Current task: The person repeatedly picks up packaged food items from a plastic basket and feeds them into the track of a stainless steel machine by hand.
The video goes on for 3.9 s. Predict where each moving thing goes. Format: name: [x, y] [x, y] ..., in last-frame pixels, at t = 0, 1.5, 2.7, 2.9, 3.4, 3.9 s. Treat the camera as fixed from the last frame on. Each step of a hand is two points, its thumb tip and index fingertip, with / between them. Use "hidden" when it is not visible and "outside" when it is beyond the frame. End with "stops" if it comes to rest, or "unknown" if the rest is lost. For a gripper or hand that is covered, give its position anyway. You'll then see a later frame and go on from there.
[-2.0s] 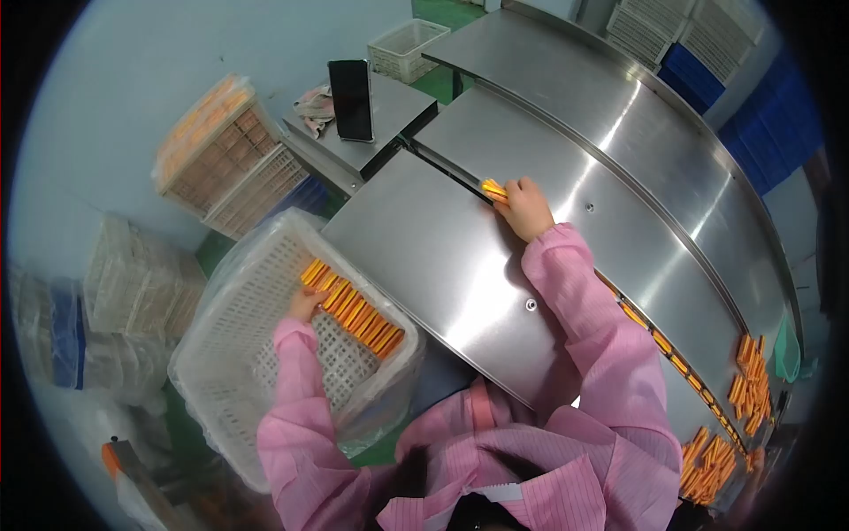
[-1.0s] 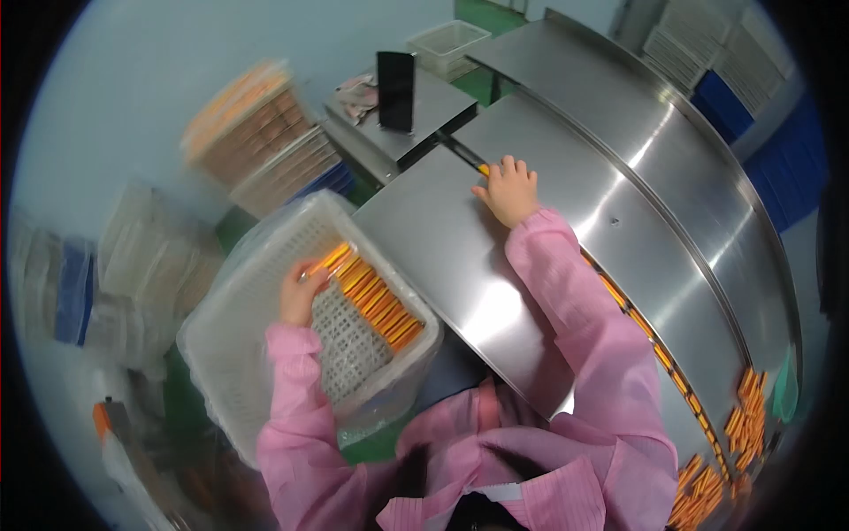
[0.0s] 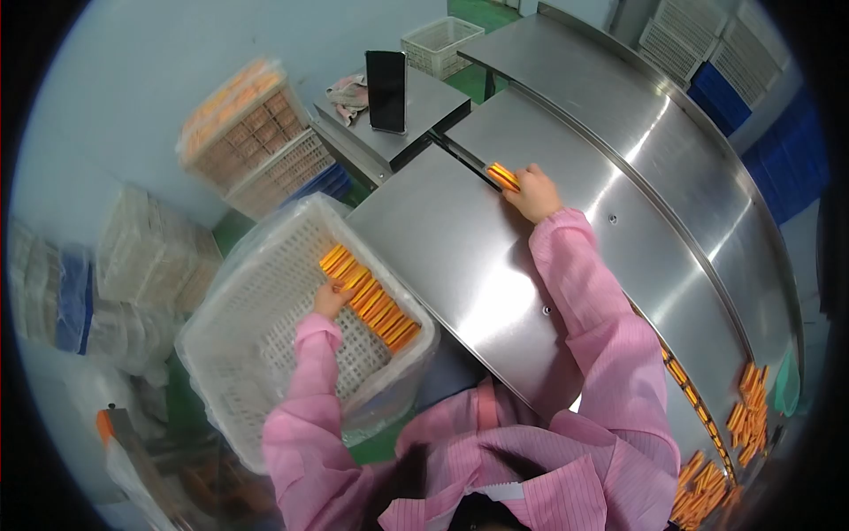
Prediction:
bunch of orange sausage packs: [350, 279] [430, 220] [473, 156] [465, 148] hidden hidden
bunch of orange sausage packs: hidden hidden [360, 283] [358, 283] [306, 253] [467, 169]
left hand: [351, 290]/[343, 286] [321, 271]/[319, 265] [358, 293]/[353, 286] [358, 292]/[354, 285] [294, 266]/[290, 252] [351, 302]/[342, 298]
right hand: [508, 193]/[515, 182] [432, 238]/[437, 213] [477, 166]/[485, 156] [466, 161]/[479, 152] [382, 231]/[375, 196] [461, 181]/[474, 171]

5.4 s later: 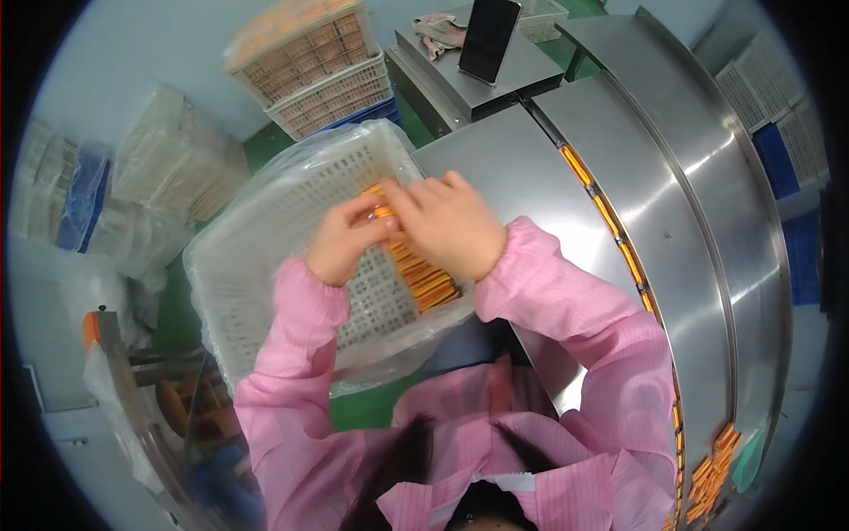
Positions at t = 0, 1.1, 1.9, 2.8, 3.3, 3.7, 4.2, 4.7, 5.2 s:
bunch of orange sausage packs: [382, 212] [589, 163] [574, 167] hidden hidden hidden hidden hidden hidden
bunch of orange sausage packs: hidden [373, 190] [360, 198] [610, 200] [603, 194] [582, 163] hidden hidden hidden
bunch of orange sausage packs: hidden hidden hidden hidden hidden [385, 197] [357, 201] [533, 199] [600, 181]
left hand: [386, 216]/[393, 203] [369, 189]/[365, 188] [346, 200]/[347, 202] [360, 198]/[351, 201] [373, 197]/[372, 201] [380, 199]/[380, 197] [346, 207]/[342, 198] [387, 188]/[388, 181] [377, 204]/[373, 201]
right hand: [404, 233]/[389, 184] [582, 173]/[598, 169] [575, 169]/[581, 149] [606, 216]/[618, 203] [600, 204]/[616, 199] [577, 174]/[595, 167] [518, 184]/[529, 165] [530, 219]/[545, 195] [598, 197]/[613, 188]

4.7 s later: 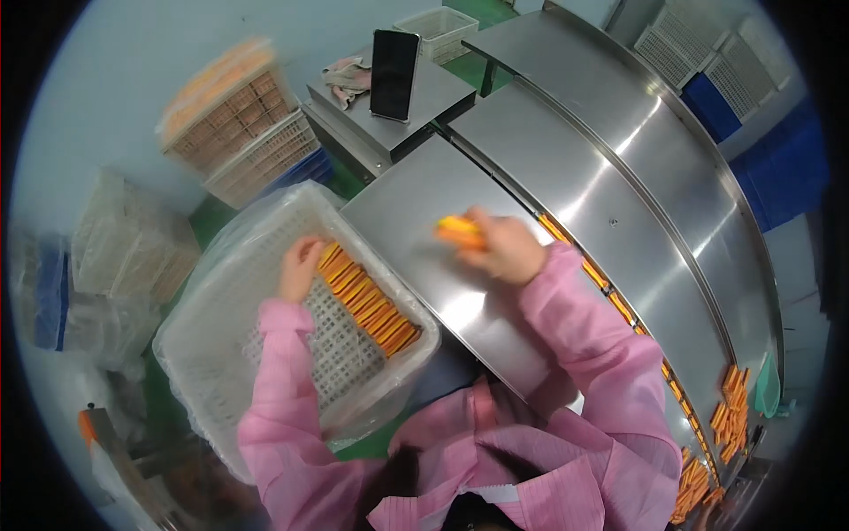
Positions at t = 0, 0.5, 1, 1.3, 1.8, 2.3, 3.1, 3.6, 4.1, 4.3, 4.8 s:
bunch of orange sausage packs: [460, 232] [529, 193] [493, 164] [472, 155] hidden hidden hidden hidden hidden hidden hidden
bunch of orange sausage packs: hidden hidden [319, 259] [289, 258] [440, 212] [507, 187] hidden hidden hidden hidden hidden
bunch of orange sausage packs: hidden hidden hidden hidden hidden hidden [335, 264] [336, 262] [297, 276] [366, 344] [576, 244]
left hand: [321, 250]/[322, 242] [320, 263]/[316, 261] [302, 267]/[302, 263] [271, 266]/[274, 264] [321, 245]/[322, 244] [338, 279]/[325, 274] [341, 279]/[331, 258] [343, 280]/[332, 258] [292, 282]/[292, 265] [362, 340]/[375, 313] [329, 280]/[324, 276]
right hand: [462, 252]/[472, 225] [529, 209]/[543, 195] [497, 176]/[509, 165] [468, 161]/[483, 147] [442, 229]/[443, 201] [517, 195]/[517, 170] [528, 222]/[526, 205] [527, 252]/[523, 237] [479, 301]/[471, 277] [400, 342]/[370, 311] [578, 259]/[588, 241]

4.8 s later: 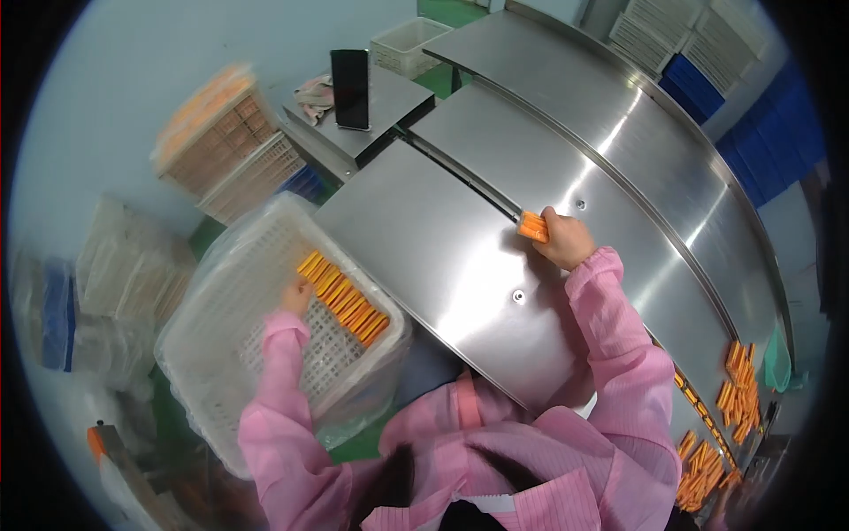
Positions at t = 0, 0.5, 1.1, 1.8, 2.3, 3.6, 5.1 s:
bunch of orange sausage packs: [533, 227] [528, 213] [511, 200] [487, 197] hidden hidden hidden
bunch of orange sausage packs: hidden hidden hidden [324, 280] [312, 291] [569, 255] hidden
bunch of orange sausage packs: hidden hidden hidden hidden hidden [322, 291] [553, 244]
left hand: [310, 285]/[306, 282] [326, 291]/[320, 286] [327, 289]/[323, 285] [324, 287]/[319, 277] [316, 299]/[316, 277] [330, 302]/[326, 292] [339, 295]/[332, 291]
right hand: [536, 241]/[545, 223] [523, 228]/[541, 210] [512, 212]/[523, 200] [489, 213]/[494, 193] [347, 298]/[327, 270] [567, 270]/[582, 257] [553, 251]/[562, 238]

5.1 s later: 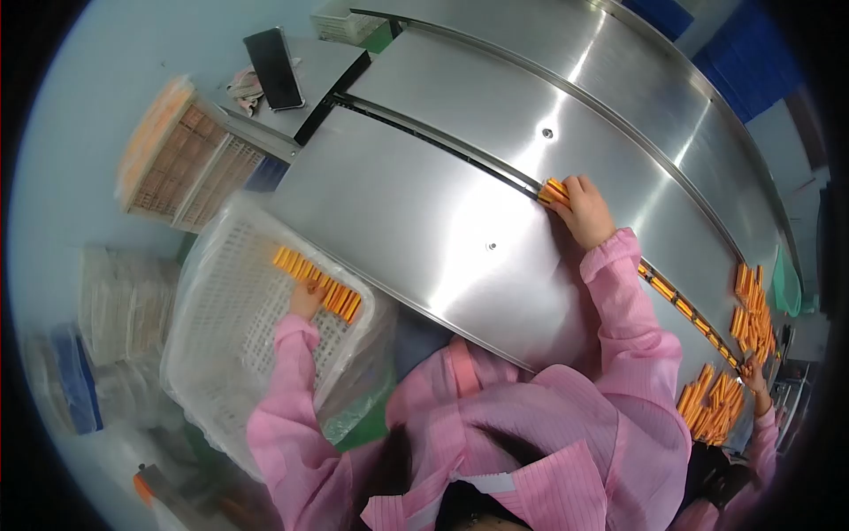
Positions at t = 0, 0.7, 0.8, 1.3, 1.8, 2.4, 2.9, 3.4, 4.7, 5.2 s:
bunch of orange sausage packs: [553, 194] [491, 164] hidden hidden hidden hidden hidden hidden hidden hidden
bunch of orange sausage packs: [313, 280] [307, 280] [287, 271] [307, 272] [538, 186] [488, 161] hidden hidden hidden hidden
bunch of orange sausage packs: hidden hidden hidden hidden hidden [325, 269] [289, 244] [516, 170] hidden hidden
bunch of orange sausage packs: hidden hidden hidden hidden hidden hidden hidden hidden [296, 251] [397, 145]
left hand: [322, 289]/[315, 287] [300, 287]/[300, 285] [278, 281]/[279, 278] [282, 257]/[287, 246] [329, 280]/[326, 278] [321, 273]/[321, 272] [296, 254]/[296, 234] [339, 277]/[336, 278] [285, 258]/[290, 257] [299, 251]/[300, 254]
right hand: [555, 203]/[563, 186] [493, 182]/[501, 153] [459, 192]/[462, 156] [335, 267]/[317, 247] [535, 197]/[550, 189] [488, 175]/[502, 157] [320, 249]/[299, 221] [514, 181]/[527, 165] [391, 173]/[380, 156] [393, 158]/[401, 141]

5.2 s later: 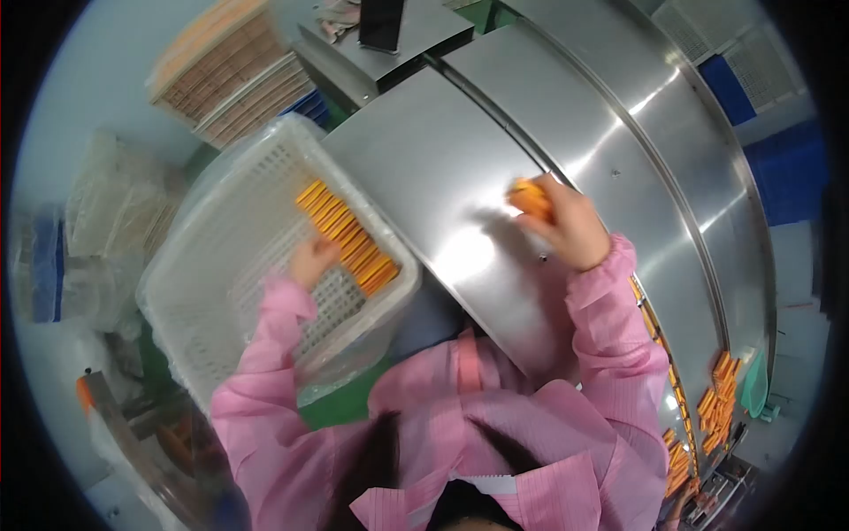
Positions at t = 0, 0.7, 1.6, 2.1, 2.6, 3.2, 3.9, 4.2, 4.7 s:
bunch of orange sausage packs: [529, 199] [579, 210] hidden hidden hidden hidden hidden hidden hidden
bunch of orange sausage packs: hidden [369, 264] [396, 231] [589, 200] [571, 200] hidden hidden hidden hidden
bunch of orange sausage packs: hidden hidden hidden hidden hidden [339, 264] [331, 275] [324, 286] [448, 220]
left hand: [338, 246]/[335, 244] [373, 280]/[365, 265] [340, 245]/[351, 240] [362, 295]/[352, 286] [365, 290]/[354, 284] [336, 280]/[344, 264] [377, 243]/[383, 231] [317, 296]/[304, 257] [269, 191]/[284, 192]
right hand: [520, 215]/[533, 193] [580, 221]/[592, 215] [415, 238]/[398, 213] [584, 208]/[595, 193] [568, 212]/[578, 192] [587, 330]/[596, 315] [592, 362]/[600, 349] [577, 346]/[583, 332] [440, 245]/[440, 195]

